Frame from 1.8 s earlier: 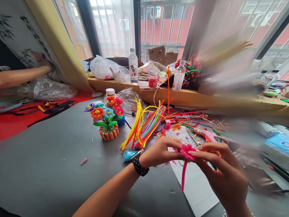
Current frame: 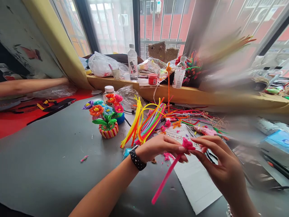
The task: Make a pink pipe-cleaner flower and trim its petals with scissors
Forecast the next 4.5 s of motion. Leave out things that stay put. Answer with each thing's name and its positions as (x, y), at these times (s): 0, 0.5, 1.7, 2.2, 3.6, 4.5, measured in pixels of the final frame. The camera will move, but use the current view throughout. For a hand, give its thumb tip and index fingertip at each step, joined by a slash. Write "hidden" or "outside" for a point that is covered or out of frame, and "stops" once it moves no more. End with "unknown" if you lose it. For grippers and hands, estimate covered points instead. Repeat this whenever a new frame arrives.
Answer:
pink pipe-cleaner flower: (182, 153) (181, 150) (185, 146) (188, 145) (176, 135) (156, 120)
left hand: (186, 151)/(189, 156) (184, 147)/(188, 154) (187, 147)/(190, 148) (187, 147)/(190, 147) (184, 141)/(184, 141) (161, 116)/(163, 120)
right hand: (194, 150)/(192, 142) (198, 151)/(194, 149) (198, 150)/(196, 147) (185, 153)/(183, 152) (178, 149)/(179, 156) (172, 150)/(173, 149)

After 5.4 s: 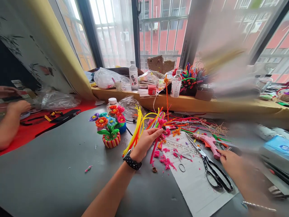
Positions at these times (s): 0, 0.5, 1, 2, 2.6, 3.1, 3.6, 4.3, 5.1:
pink pipe-cleaner flower: (158, 134) (159, 136) (159, 136) (152, 127) (171, 143) (166, 140) (168, 141) (172, 164) (172, 164)
pink hot glue gun: (208, 142) (207, 141) (207, 141) (207, 141) (208, 142) (205, 139) (208, 137) (213, 134) (218, 130)
short green pipe cleaner: hidden hidden hidden hidden hidden hidden hidden (190, 120) (195, 113)
left hand: (164, 130)/(167, 134) (166, 132)/(169, 136) (167, 133)/(170, 137) (156, 125)/(159, 126) (177, 143)/(178, 146) (172, 138)/(172, 142) (173, 140)/(174, 145) (181, 147)/(176, 153) (191, 134)/(194, 137)
right hand: (222, 154)/(217, 152) (218, 155)/(215, 157) (219, 155)/(216, 155) (219, 154)/(216, 152) (170, 162)/(169, 170) (206, 143)/(207, 145) unknown

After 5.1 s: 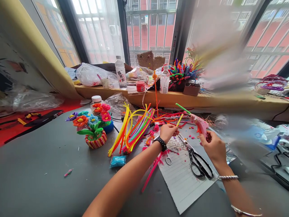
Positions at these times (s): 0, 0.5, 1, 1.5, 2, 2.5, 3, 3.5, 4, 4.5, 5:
pink hot glue gun: (201, 124) (197, 126) (192, 128) (194, 128) (195, 131) (195, 136) stops
short yellow pipe cleaner: (179, 121) (171, 145) (171, 145) (171, 145) (173, 143) (164, 128) (158, 135) (158, 138) (158, 138) (164, 142) (169, 142)
short green pipe cleaner: (183, 108) (177, 114) (175, 118) hidden hidden hidden (168, 122) (165, 113) (169, 109) (163, 120) (163, 120)
left hand: (178, 129)/(180, 131) (162, 126)/(160, 126) (163, 114)/(164, 117) (155, 114)/(159, 110) (168, 145)/(170, 144) (161, 136)/(162, 138) (154, 139)/(154, 141) (154, 141)/(155, 143) (155, 141)/(156, 143) (158, 144)/(159, 146) (156, 141)/(155, 138)
right hand: (200, 134)/(202, 134) (198, 136)/(201, 134) (196, 137)/(198, 134) (197, 137)/(199, 134) (197, 138)/(200, 137) (197, 141)/(200, 141) (174, 121)/(173, 121) (169, 120)/(170, 120) (171, 116)/(170, 116) (160, 144)/(159, 143) (172, 142)/(173, 144)

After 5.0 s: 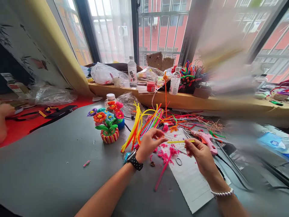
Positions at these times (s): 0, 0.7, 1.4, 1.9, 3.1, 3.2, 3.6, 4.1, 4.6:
short yellow pipe cleaner: (181, 142) (176, 139) (176, 150) (175, 143) (176, 147) (177, 146) (177, 144) (176, 147) (174, 147)
left hand: (169, 140)/(166, 137) (173, 144)/(172, 148) (175, 145)/(171, 153) (175, 147)/(174, 153) (176, 149)/(173, 152) (176, 148)/(173, 151) (177, 149)/(175, 152) (174, 149)/(175, 151) (173, 147)/(172, 148)
right hand: (185, 142)/(185, 145) (183, 143)/(185, 149) (182, 143)/(181, 147) (193, 139)/(189, 142) (178, 146)/(180, 145) (180, 145)/(181, 141) (180, 145)/(179, 142) (179, 148)/(178, 147) (178, 151)/(175, 150)

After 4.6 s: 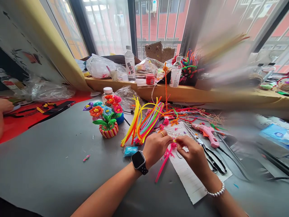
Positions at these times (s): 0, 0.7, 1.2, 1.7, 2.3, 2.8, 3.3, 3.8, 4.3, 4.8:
right hand: (178, 144)/(175, 143) (179, 142)/(176, 139) (180, 146)/(173, 141) (178, 147)/(173, 144) (178, 147)/(174, 144) (177, 147)/(175, 143) (179, 146)/(176, 142) (181, 145)/(176, 142) (181, 144)/(177, 139) (185, 140)/(182, 136)

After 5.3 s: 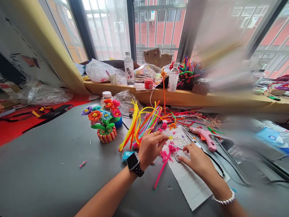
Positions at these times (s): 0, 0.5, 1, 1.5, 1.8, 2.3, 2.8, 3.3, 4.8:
short yellow pipe cleaner: (170, 137) (168, 137) (163, 133) (165, 132) (165, 132) (167, 124) (165, 122) (167, 124) (167, 127)
large black-handled scissors: (200, 149) (200, 149) (200, 149) (202, 152) (206, 153) (207, 146) (182, 153) (175, 154) (173, 153)
left hand: (167, 139)/(170, 140) (165, 140)/(167, 140) (163, 136)/(163, 138) (161, 136)/(164, 134) (162, 135)/(164, 135) (162, 129)/(164, 127) (160, 126)/(161, 125) (162, 127)/(163, 127) (164, 129)/(166, 129)
right hand: (179, 155)/(184, 153) (192, 149)/(193, 149) (209, 161)/(212, 158) (209, 165)/(211, 165) (206, 161)/(211, 164) (201, 158)/(198, 158) (208, 179)/(187, 162) (211, 185)/(190, 169) (207, 185)/(190, 174)

